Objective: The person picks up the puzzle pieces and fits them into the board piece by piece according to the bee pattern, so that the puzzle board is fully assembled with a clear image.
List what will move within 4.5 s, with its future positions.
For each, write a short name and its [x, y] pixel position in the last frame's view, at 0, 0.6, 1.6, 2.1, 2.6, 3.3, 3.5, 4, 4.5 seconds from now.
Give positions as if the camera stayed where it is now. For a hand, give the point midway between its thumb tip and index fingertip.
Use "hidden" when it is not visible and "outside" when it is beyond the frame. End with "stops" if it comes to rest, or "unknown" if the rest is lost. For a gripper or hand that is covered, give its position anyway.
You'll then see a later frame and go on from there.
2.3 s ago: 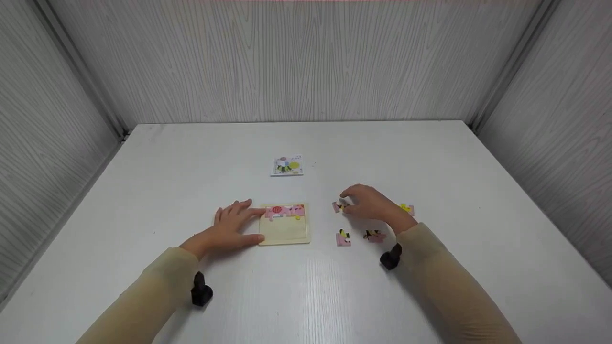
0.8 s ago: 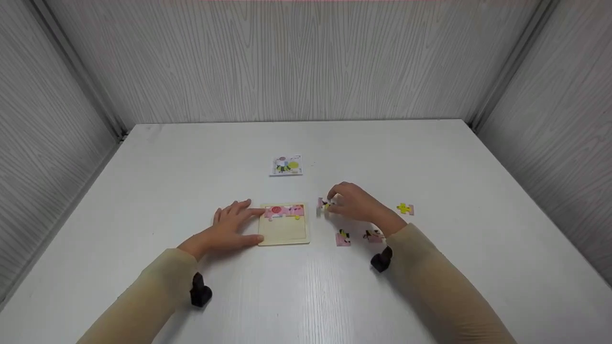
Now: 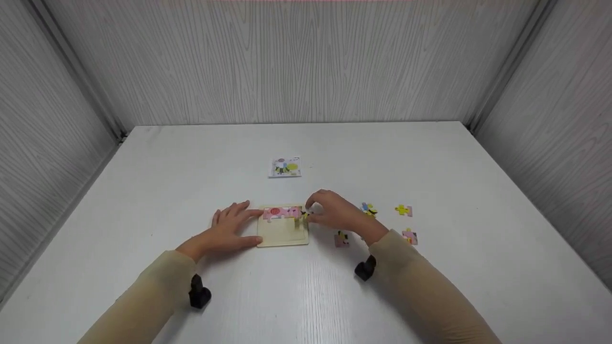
pink puzzle piece with white wing and bee stripes: [303, 216] [291, 220] [272, 223] stops
right hand: [302, 210] [291, 215] [273, 220] [271, 219] [270, 218] [267, 221] [266, 222] [266, 222] [271, 218]

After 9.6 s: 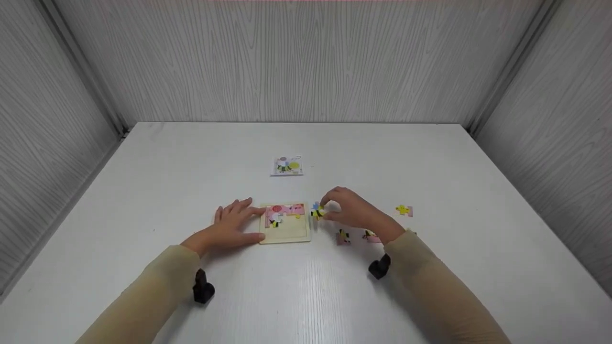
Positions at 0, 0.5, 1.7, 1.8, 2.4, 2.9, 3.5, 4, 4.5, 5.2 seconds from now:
puzzle piece with blue wing and bee stripes: [318, 211] [299, 214] [284, 221] stops
right hand: [318, 208] [300, 211] [287, 217] [286, 217] [283, 218] [283, 219] [288, 214] [305, 208] [325, 206] [359, 204]

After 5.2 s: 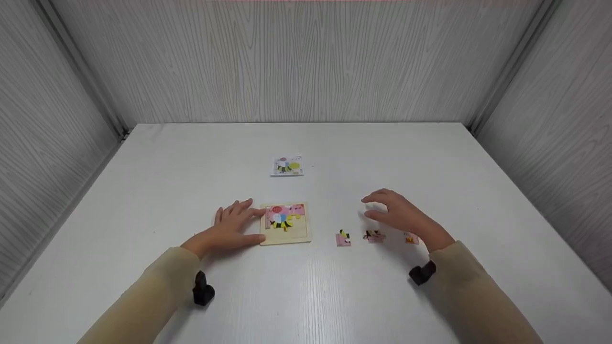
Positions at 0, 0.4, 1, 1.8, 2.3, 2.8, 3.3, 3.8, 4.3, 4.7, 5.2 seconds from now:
puzzle piece with yellow bee face: [405, 209] [405, 209] [405, 209] [405, 209] [405, 210] [403, 209] [386, 206] [362, 208] [337, 211] [320, 214] [305, 218]
right hand: [359, 204] [378, 201] [403, 204] [406, 209] [405, 209] [404, 207] [386, 205] [361, 206] [337, 209] [321, 211] [305, 214]

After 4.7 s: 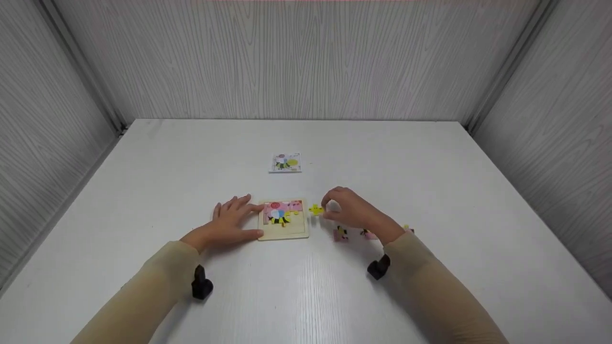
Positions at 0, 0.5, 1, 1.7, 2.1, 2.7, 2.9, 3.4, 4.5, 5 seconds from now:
puzzle piece with yellow bee face: [318, 210] [303, 214] [294, 217] stops
right hand: [319, 208] [303, 210] [297, 214] [296, 214] [291, 214] [291, 215] [291, 216] [291, 218] [328, 220] [339, 228]

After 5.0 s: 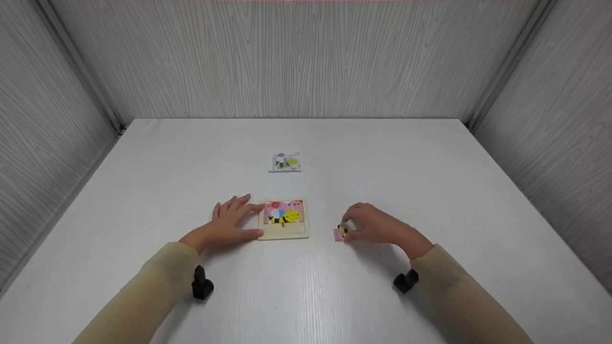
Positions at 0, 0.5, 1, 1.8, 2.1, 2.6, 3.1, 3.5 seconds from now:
pink corner puzzle piece with bee tail: [340, 233] [341, 233] [340, 232] [325, 228] [314, 226] [297, 227] [280, 226] [273, 226]
right hand: [339, 227] [341, 231] [342, 230] [328, 226] [317, 224] [298, 224] [282, 223] [274, 223]

